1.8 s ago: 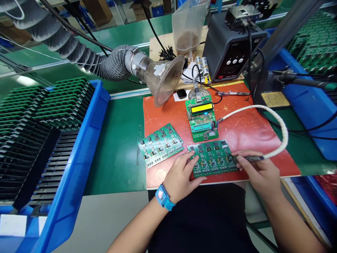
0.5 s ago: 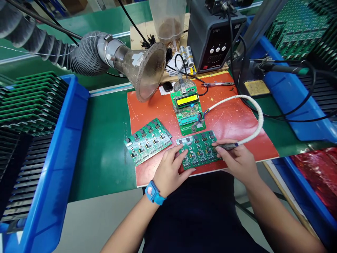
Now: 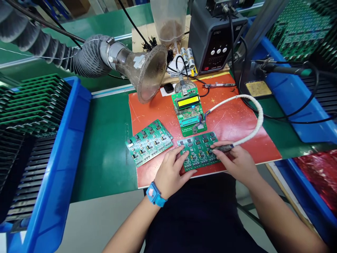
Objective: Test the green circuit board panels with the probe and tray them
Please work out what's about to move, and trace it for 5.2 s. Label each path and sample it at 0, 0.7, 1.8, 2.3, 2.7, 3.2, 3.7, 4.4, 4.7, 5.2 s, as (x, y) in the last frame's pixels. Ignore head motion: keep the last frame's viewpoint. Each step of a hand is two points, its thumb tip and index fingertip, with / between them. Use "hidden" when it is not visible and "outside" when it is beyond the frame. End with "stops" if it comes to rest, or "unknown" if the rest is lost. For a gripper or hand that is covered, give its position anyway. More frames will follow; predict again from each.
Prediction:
right hand: (214, 150)/(212, 147) (214, 150)/(213, 147) (214, 150)/(213, 148) (214, 150)/(213, 147) (214, 149)/(213, 148) (216, 148)/(214, 147) (209, 152)/(207, 150) stops

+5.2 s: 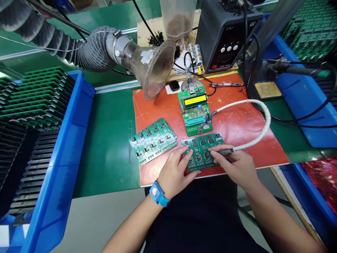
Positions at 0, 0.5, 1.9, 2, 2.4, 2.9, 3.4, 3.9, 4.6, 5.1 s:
test probe with white-wrapped cable: (225, 151) (225, 152) (225, 151) (225, 152) (227, 151) (217, 153) stops
right hand: (212, 152)/(211, 151) (212, 152)/(211, 152) (213, 152)/(211, 152) (213, 152)/(211, 152) (213, 152)/(211, 151) (206, 154)/(204, 154) stops

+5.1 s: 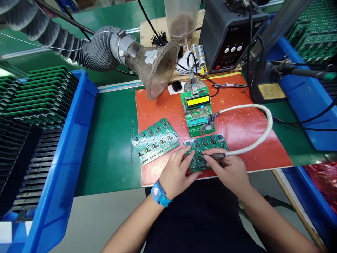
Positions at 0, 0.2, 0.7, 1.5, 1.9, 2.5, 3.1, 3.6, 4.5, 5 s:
test probe with white-wrapped cable: (218, 156) (218, 156) (218, 156) (220, 158) (210, 158) stops
right hand: (206, 156)/(204, 156) (206, 155)/(204, 156) (206, 155)/(204, 156) (208, 157)/(206, 155) (199, 157)/(197, 157) stops

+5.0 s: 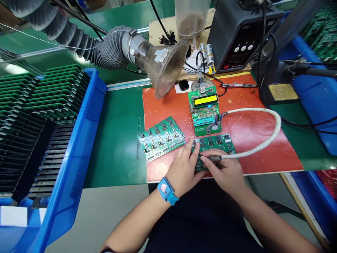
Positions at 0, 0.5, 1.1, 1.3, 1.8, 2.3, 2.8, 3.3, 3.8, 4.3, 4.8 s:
test probe with white-wrapped cable: (214, 158) (215, 158) (258, 147) (254, 148) (249, 150) stops
green circuit board panel: (213, 153) (213, 152) (176, 143) (162, 140) (162, 141) stops
left hand: (203, 169)/(201, 144) (207, 168)/(203, 139) (172, 162)/(154, 130) (159, 157)/(140, 130) (158, 157)/(144, 133) (166, 165)/(155, 154) (195, 160)/(197, 154) (194, 161)/(196, 154) (205, 159)/(207, 153) (206, 159)/(206, 152) (212, 156)/(214, 152)
right hand: (205, 156)/(202, 156) (205, 157)/(203, 156) (247, 144)/(246, 144) (241, 144)/(240, 145) (236, 149)/(234, 148) stops

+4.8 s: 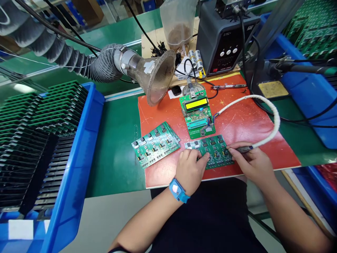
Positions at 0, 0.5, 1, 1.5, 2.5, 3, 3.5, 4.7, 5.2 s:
test probe with white-wrapped cable: (243, 149) (245, 149) (237, 151) stops
left hand: (207, 158)/(209, 154) (208, 158)/(207, 155) (208, 159)/(209, 153) (212, 161)/(217, 152) (198, 166)/(199, 157) (196, 167)/(196, 157) (197, 168)/(196, 156) (192, 163)/(192, 158) (192, 164)/(192, 158)
right hand: (230, 149)/(229, 149) (232, 149)/(231, 148) (224, 151)/(222, 150) stops

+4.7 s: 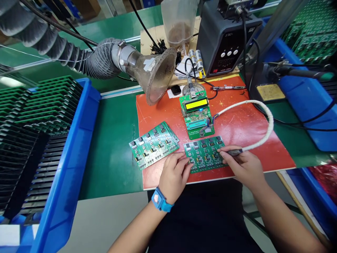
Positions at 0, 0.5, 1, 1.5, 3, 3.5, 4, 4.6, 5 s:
test probe with white-wrapped cable: (234, 152) (234, 152) (231, 155) (224, 155) stops
right hand: (222, 152)/(220, 152) (222, 153)/(220, 152) (218, 154)/(216, 153) (214, 155)/(212, 154) stops

